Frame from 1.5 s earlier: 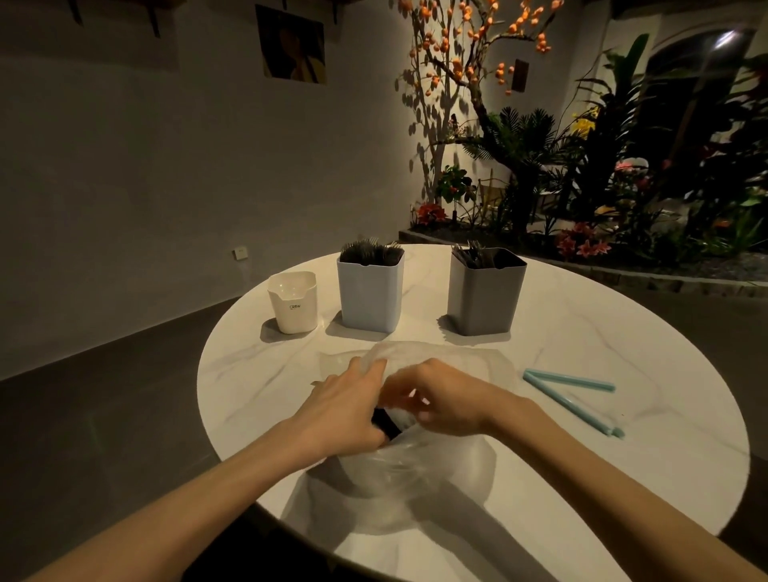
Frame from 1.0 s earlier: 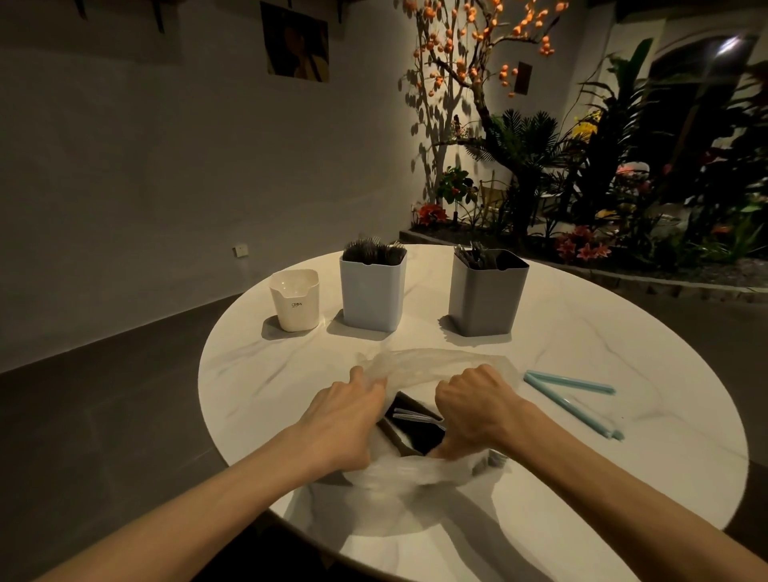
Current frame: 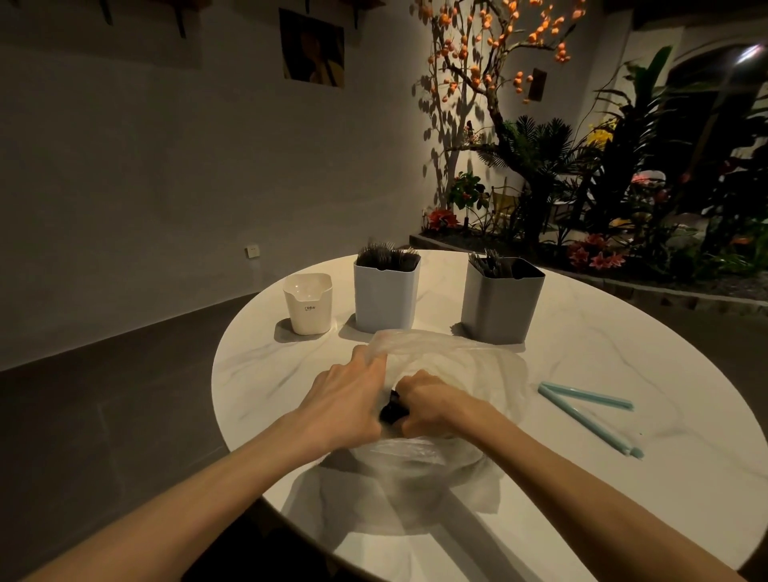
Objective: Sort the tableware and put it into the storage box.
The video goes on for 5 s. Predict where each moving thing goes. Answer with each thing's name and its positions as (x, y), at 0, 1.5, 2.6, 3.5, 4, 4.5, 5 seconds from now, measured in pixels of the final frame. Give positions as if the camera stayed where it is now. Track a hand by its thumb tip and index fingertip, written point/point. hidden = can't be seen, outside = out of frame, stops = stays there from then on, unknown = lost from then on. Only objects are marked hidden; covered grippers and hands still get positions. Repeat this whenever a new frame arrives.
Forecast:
translucent plastic bag: (432, 444) (393, 360) (464, 425) (470, 416) stops
bunch of black plastic forks: (395, 409) (448, 246) (507, 327) (470, 344) (467, 344) (452, 341) (450, 338)
bunch of clear plastic spoons: hidden hidden (476, 311) (452, 355) (494, 333) (493, 335) (489, 350)
left hand: (393, 418)/(385, 365) (345, 302)/(357, 282) (454, 297)/(456, 310) (449, 338)/(462, 343) (463, 357)/(471, 343) (461, 367)/(465, 340) (446, 369)/(460, 340)
right hand: (394, 421)/(406, 414) (426, 272)/(413, 256) (471, 320)/(457, 316) (463, 358)/(449, 360) (495, 326)/(483, 318) (485, 331)/(474, 322) (476, 358)/(468, 363)

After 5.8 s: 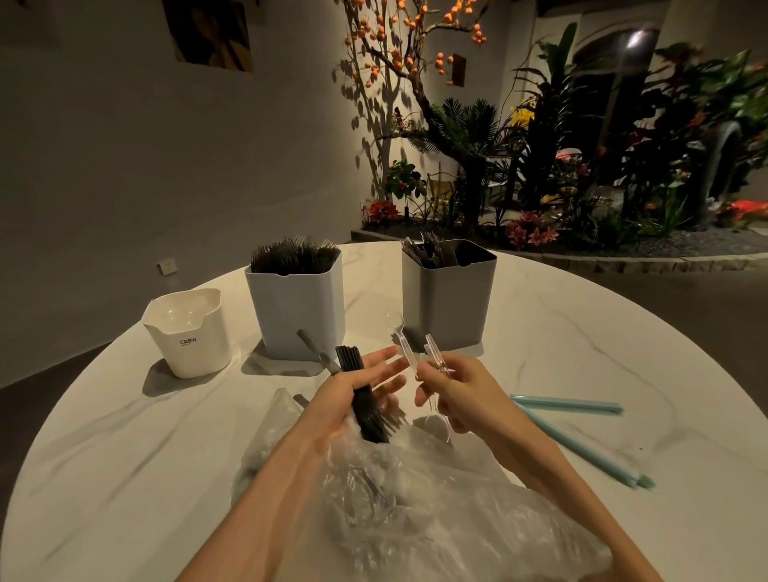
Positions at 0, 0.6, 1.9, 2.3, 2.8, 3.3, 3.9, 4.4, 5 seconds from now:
bunch of black plastic forks: (362, 396) (367, 402) (369, 415) (383, 418) (378, 417) (376, 408) (190, 375) (146, 375) (141, 399)
bunch of clear plastic spoons: (432, 368) (450, 364) (422, 405) (453, 350) (458, 363) (432, 357) (220, 276) (165, 286) (165, 287)
left hand: (392, 364)/(406, 351) (403, 355)/(415, 370) (429, 366)/(420, 399) (411, 353)/(423, 371) (404, 370)/(415, 374) (416, 352)/(419, 366) (218, 302)/(239, 323) (159, 303)/(181, 328) (153, 348)/(162, 351)
right hand: (419, 357)/(412, 374) (432, 346)/(423, 361) (381, 399)/(413, 437) (443, 318)/(435, 347) (455, 310)/(460, 374) (427, 281)/(457, 329) (182, 188)/(192, 244) (143, 261)/(151, 259) (158, 255)/(163, 256)

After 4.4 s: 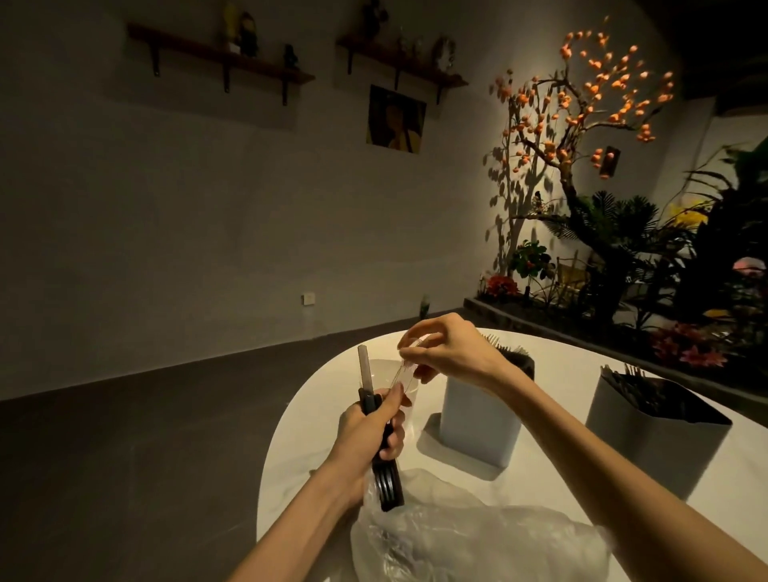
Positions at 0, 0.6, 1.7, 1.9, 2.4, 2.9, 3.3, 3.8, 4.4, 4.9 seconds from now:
bunch of black plastic forks: (380, 446) (354, 457) (438, 417) (521, 440) (603, 499) (593, 498) (590, 510) (633, 535) outside (698, 581)
bunch of clear plastic spoons: (408, 372) (385, 361) hidden hidden hidden hidden hidden hidden hidden hidden
left hand: (403, 387)/(409, 410) (371, 414)/(375, 417) (431, 330)/(454, 377) (500, 321)/(513, 372) (555, 407)/(576, 435) (577, 458)/(606, 477) (585, 465)/(603, 503) (660, 508)/(681, 542) (675, 567)/(689, 539) outside
right hand: (401, 349)/(400, 345) (388, 333)/(389, 333) (456, 483)/(447, 443) (532, 553)/(511, 505) (631, 520)/(602, 513) (640, 508)/(611, 507) (613, 514)/(614, 494) (673, 508)/(632, 506) outside (655, 520)/(667, 541)

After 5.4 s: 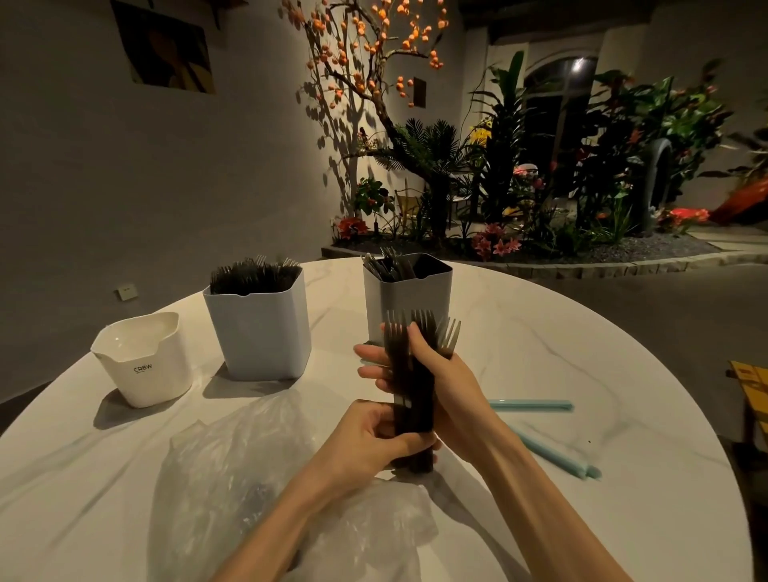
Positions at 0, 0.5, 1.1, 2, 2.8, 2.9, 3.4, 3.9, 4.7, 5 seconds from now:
translucent plastic bag: (282, 492) (282, 492) (282, 492) (282, 492) (282, 492) (282, 492) (282, 492) (275, 545) (267, 553) outside
bunch of black plastic forks: (414, 390) (426, 393) (322, 190) (260, 248) (234, 281) (236, 279) hidden hidden hidden hidden
left hand: (427, 430)/(430, 417) (426, 432)/(435, 424) (269, 256)/(265, 239) (256, 271)/(252, 254) (217, 247)/(220, 241) (215, 245)/(214, 239) (228, 297)/(241, 276) (298, 555)/(299, 507) (214, 505)/(205, 452) outside/(216, 453)
right hand: (409, 324)/(374, 332) (383, 344)/(401, 368) (288, 155)/(315, 174) (227, 237)/(245, 246) (222, 261)/(226, 259) (227, 247)/(231, 237) (255, 277)/(260, 287) (348, 507)/(372, 490) (257, 520)/(239, 538) outside/(290, 542)

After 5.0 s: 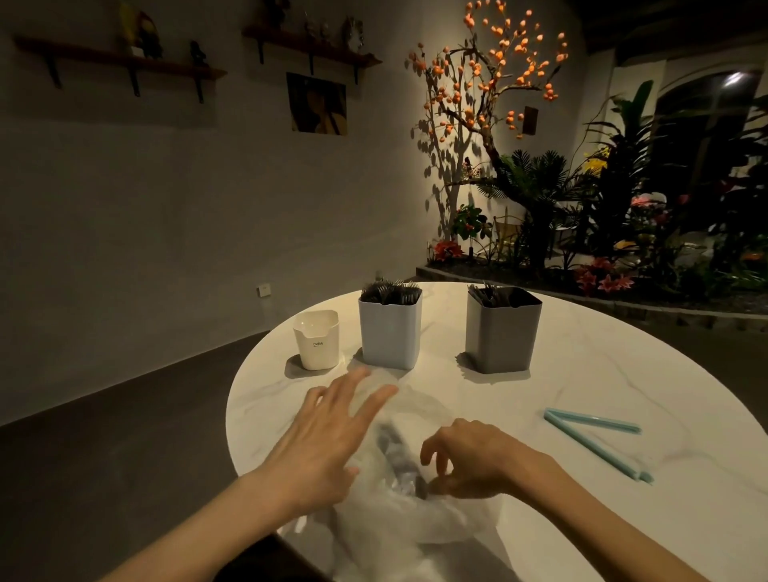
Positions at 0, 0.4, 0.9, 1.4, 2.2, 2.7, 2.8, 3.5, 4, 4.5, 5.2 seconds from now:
translucent plastic bag: (402, 480) (392, 476) (406, 425) (417, 474) (419, 453) (407, 427) (405, 419) (417, 435) stops
bunch of black plastic forks: (400, 456) (400, 456) (400, 456) (400, 456) (402, 452) (410, 414) (406, 399) (447, 290) (409, 306) (324, 317) (244, 335)
single clear plastic spoon: hidden hidden hidden hidden hidden hidden hidden (440, 299) (407, 307) (382, 302) (322, 291)
left hand: (357, 461)/(395, 386) (366, 464)/(378, 456) (342, 402)/(367, 350) (342, 451)/(354, 434) (381, 427)/(400, 398) (348, 403)/(368, 364) (343, 396)/(361, 361) (417, 383)/(423, 355) (418, 291)/(426, 283) (361, 286)/(366, 309) (274, 310)/(285, 322)
right hand: (424, 482)/(415, 458) (405, 477)/(398, 479) (452, 361)/(457, 354) (451, 450)/(425, 449) (388, 442)/(398, 439) (401, 420)/(402, 420) (400, 408)/(397, 406) (452, 276)/(448, 264) (423, 309)/(411, 301) (386, 292)/(383, 295) (318, 270)/(323, 283)

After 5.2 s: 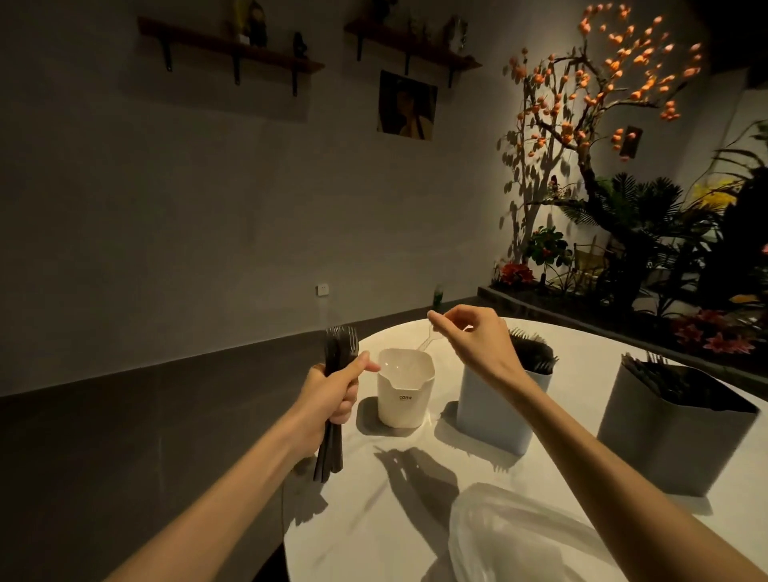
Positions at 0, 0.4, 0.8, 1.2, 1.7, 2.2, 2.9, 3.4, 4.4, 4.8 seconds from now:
translucent plastic bag: (522, 540) (522, 540) (522, 540) (522, 540) (522, 540) (522, 540) hidden hidden outside (538, 570)
bunch of black plastic forks: (335, 402) (354, 408) (393, 413) (459, 419) (647, 361) (690, 293) (590, 313) (512, 346) hidden hidden
single clear plastic spoon: (430, 337) (406, 376) hidden hidden hidden hidden hidden hidden hidden hidden
left hand: (367, 354)/(377, 372) (389, 372)/(388, 386) (413, 379)/(431, 381) (504, 392)/(491, 402) (642, 410)/(658, 404) (571, 354)/(546, 322) (521, 347)/(516, 331) (506, 354)/(514, 336) outside/(548, 499) outside/(548, 531)
right hand: (430, 309)/(432, 326) (399, 375)/(411, 372) (388, 353)/(391, 330) (480, 345)/(461, 318) (655, 244)/(642, 234) (666, 213)/(702, 268) (561, 261)/(588, 296) (517, 326)/(507, 316) outside outside

